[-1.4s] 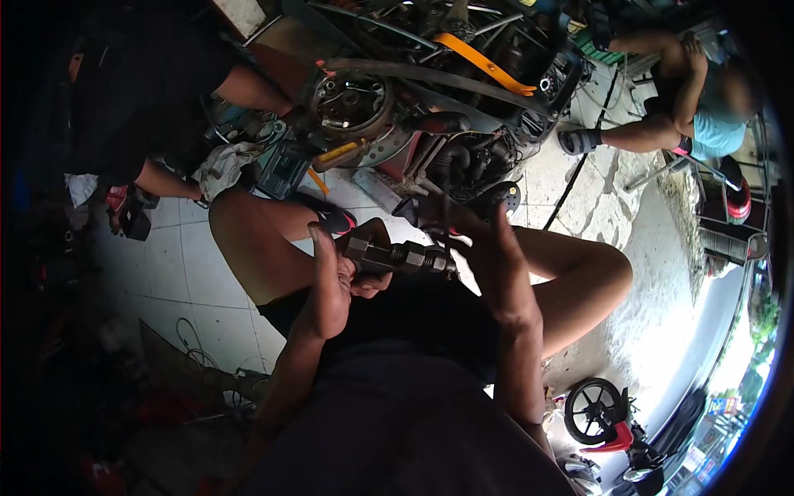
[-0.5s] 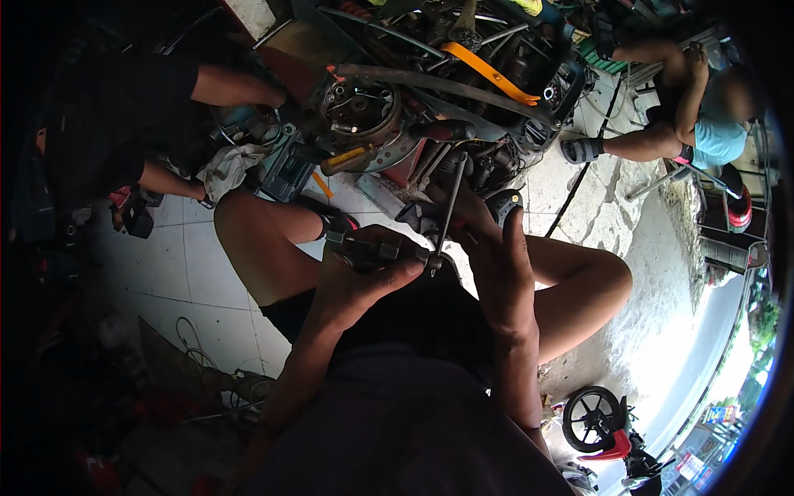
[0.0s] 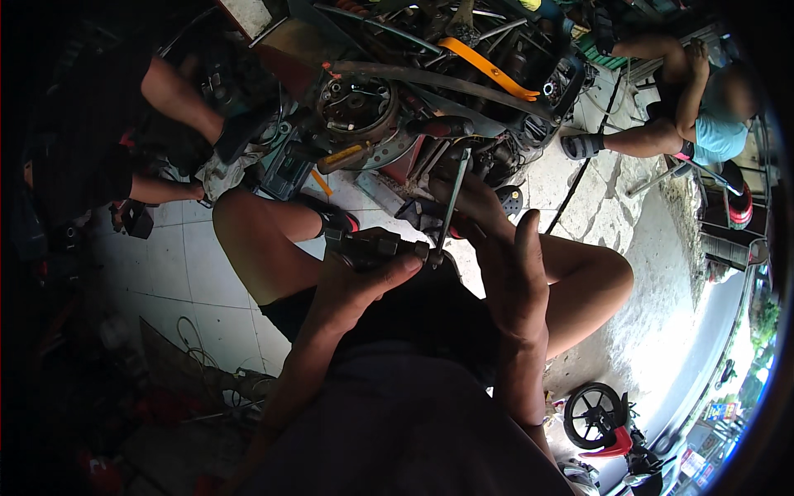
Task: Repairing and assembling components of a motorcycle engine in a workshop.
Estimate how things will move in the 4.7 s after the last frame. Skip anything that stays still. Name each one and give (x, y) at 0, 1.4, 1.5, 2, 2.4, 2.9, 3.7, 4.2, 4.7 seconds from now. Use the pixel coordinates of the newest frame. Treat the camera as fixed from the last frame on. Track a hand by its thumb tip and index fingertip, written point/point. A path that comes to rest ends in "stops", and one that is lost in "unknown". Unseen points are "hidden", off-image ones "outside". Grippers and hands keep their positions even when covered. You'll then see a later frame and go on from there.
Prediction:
flywheel puller with rod handle: (397, 249) (395, 270) (394, 270) (419, 249) (422, 203) (365, 92) (353, 102) (342, 97) (341, 100)
left hand: (415, 257)/(400, 268) (425, 273)/(398, 256) (426, 274)/(398, 255) (448, 300)/(405, 233) (403, 233)/(391, 186) (343, 108)/(339, 87) (371, 128)/(374, 155) (319, 131)/(325, 154) (315, 132)/(317, 139)
right hand: (543, 215)/(442, 182) (466, 264)/(464, 239) (467, 266)/(464, 241) (507, 227)/(495, 212) (541, 179)/(506, 165) (456, 53)/(430, 54) (363, 203)/(379, 155) (541, 45)/(535, 35) (505, 45)/(507, 23)

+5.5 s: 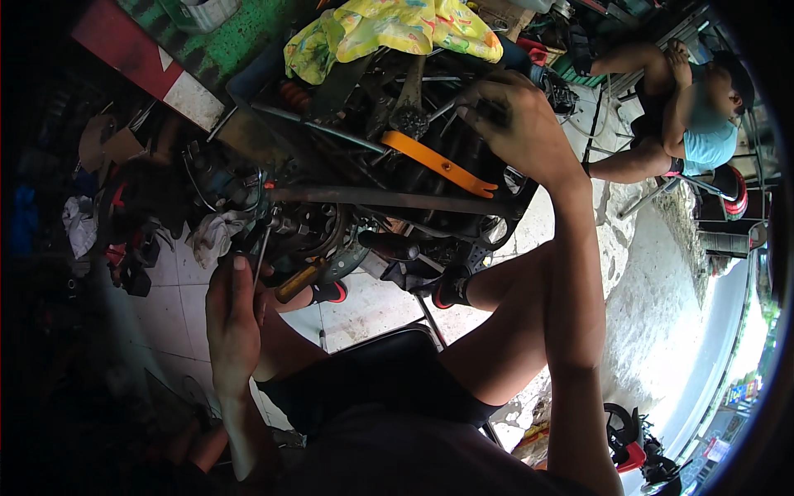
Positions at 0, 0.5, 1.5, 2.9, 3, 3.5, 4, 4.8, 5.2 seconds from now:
silver open-end wrench: hidden hidden hidden (420, 105) (400, 136) (337, 218) (312, 206) (359, 201) (412, 176)
left hand: (242, 257)/(267, 272) (231, 261)/(267, 282) (231, 266)/(257, 284) (236, 278)/(236, 262) (264, 281)/(254, 248) (331, 284)/(365, 270) (312, 284)/(352, 268) (265, 272)/(255, 249) (263, 267)/(249, 244)
right hand: (476, 110)/(475, 98) (527, 102)/(532, 90) (510, 99)/(511, 89) (477, 52)/(466, 59) (455, 69)/(441, 77) (370, 116)/(339, 137) (313, 240)/(282, 242) (383, 205)/(378, 221) (451, 180)/(447, 194)

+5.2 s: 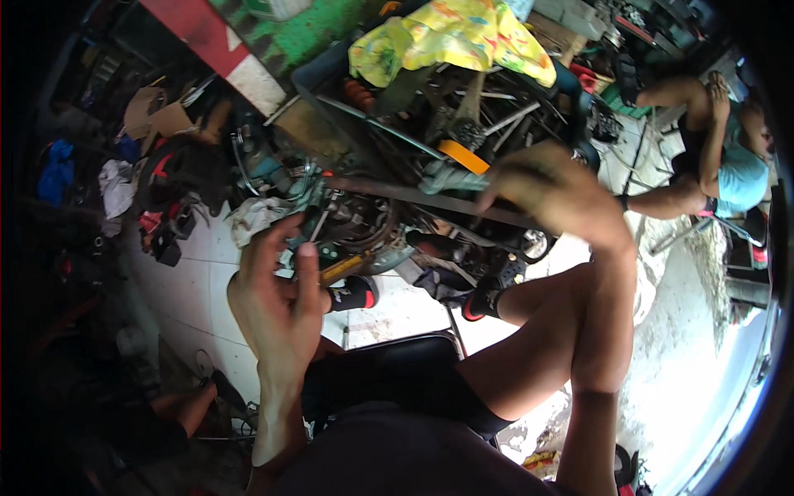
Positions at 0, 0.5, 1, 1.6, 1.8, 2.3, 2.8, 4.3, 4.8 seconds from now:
silver open-end wrench: (465, 181) (590, 239) (575, 236) (571, 231) (568, 232) (573, 237) (576, 240) (584, 246) (581, 244)
long rusty flat holder bar: (434, 200) (434, 200) (439, 195) (433, 196) (428, 196) (424, 195) (419, 192) (430, 202) (440, 202)
left hand: (313, 246)/(303, 223) (427, 245)/(434, 212) (450, 230)/(455, 195) (444, 236)/(447, 202) (443, 237)/(446, 203) (442, 236)/(443, 204) (442, 234)/(442, 202) (452, 236)/(451, 205) (471, 214)/(464, 191)
right hand: (500, 189)/(495, 203) (606, 240)/(598, 248) (595, 242)/(583, 248) (594, 230)/(575, 244) (596, 218)/(568, 246) (598, 218)/(566, 258) (597, 228)/(570, 260) (594, 288)/(575, 255) (590, 251)/(582, 236)

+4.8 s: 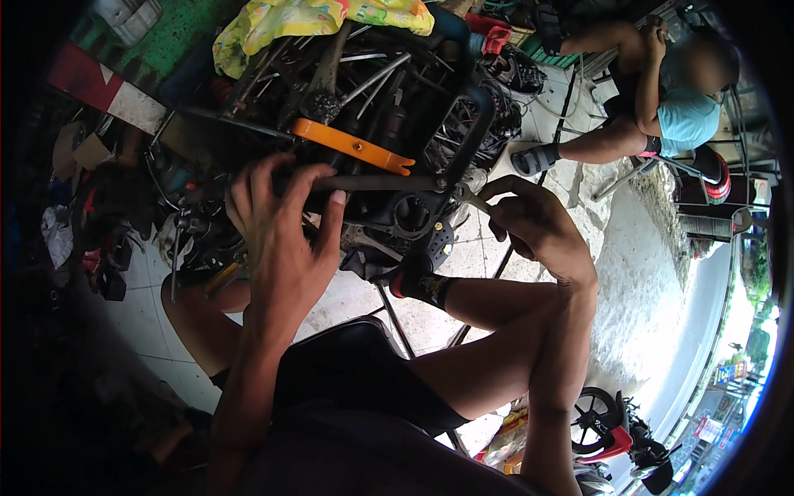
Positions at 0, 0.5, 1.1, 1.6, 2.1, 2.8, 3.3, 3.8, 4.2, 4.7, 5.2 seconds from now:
silver open-end wrench: (484, 206) (471, 201) (465, 203) (476, 225) (482, 224) (490, 217) (504, 211) (501, 201) (505, 216) (520, 201) hidden
long rusty flat holder bar: (335, 184) (339, 187) (347, 182) (377, 196) (389, 194) (386, 194) (282, 189) (374, 191) (377, 207) (428, 202) (299, 196)
left hand: (333, 197)/(321, 173) (346, 194)/(343, 176) (353, 185)/(344, 173) (376, 168)/(355, 182) (382, 168)/(351, 193) (386, 173)/(355, 193) (414, 193)/(385, 194) (415, 195)/(380, 193) (421, 206)/(371, 211) (423, 209)/(387, 204) (428, 211)/(394, 205)
right hand: (495, 213)/(484, 195) (481, 209)/(473, 193) (468, 210)/(467, 198) (481, 234)/(484, 221) (490, 230)/(489, 224) (506, 205)/(511, 230) (519, 201)/(526, 230) (514, 191)/(524, 215) (520, 198)/(535, 223) (531, 194)/(544, 203) (520, 186)/(519, 198)

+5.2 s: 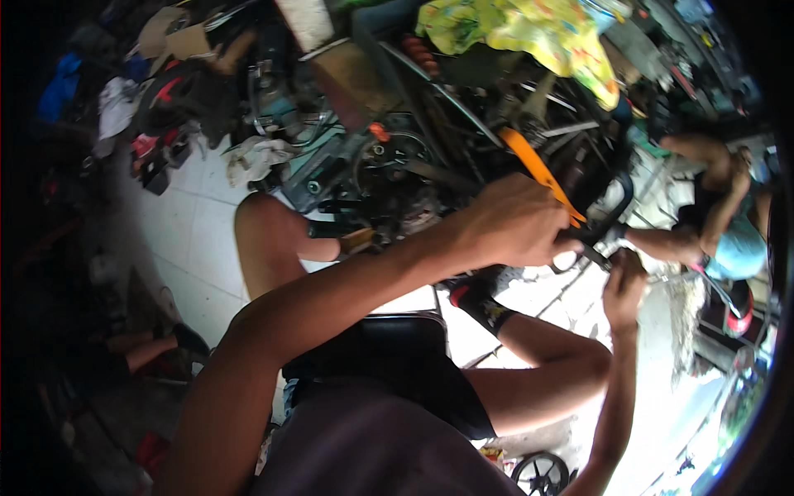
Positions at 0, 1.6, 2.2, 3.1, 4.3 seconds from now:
flywheel puller with rod handle: hidden (363, 189) (461, 33) hidden outside
left hand: (570, 248)/(539, 230) (587, 222)/(579, 203) (577, 228)/(577, 204) (557, 227)/(564, 202) (578, 231)/(543, 211)
right hand: (621, 254)/(615, 262) (409, 173)/(394, 162) (487, 9)/(449, 12) unknown

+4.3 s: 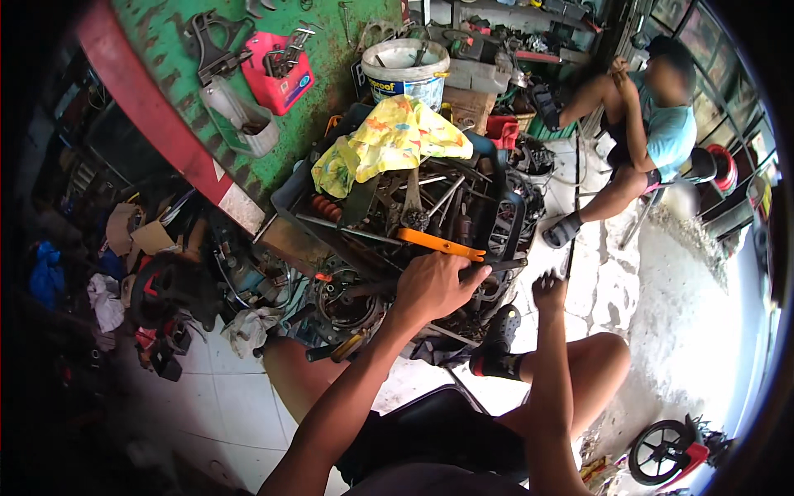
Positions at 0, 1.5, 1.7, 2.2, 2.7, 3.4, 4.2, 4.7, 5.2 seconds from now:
silver open-end wrench: hidden hidden hidden hidden hidden (533, 244) (533, 276) stops
long rusty flat holder bar: (391, 288) (467, 277) (468, 275) (468, 275) (471, 268) (474, 270) (453, 274) stops
left hand: (489, 269)/(462, 272) (465, 275)/(443, 288) (466, 273)/(445, 288) (468, 272)/(446, 287) (474, 269)/(449, 282) (476, 274)/(451, 271) stops
right hand: (552, 271)/(549, 267) (454, 346)/(455, 345) (451, 345)/(454, 344) (452, 340)/(458, 340) (466, 299)/(468, 294) (552, 261)/(541, 248) (538, 280)/(539, 276) (537, 284)/(536, 279) (535, 279)/(534, 273)

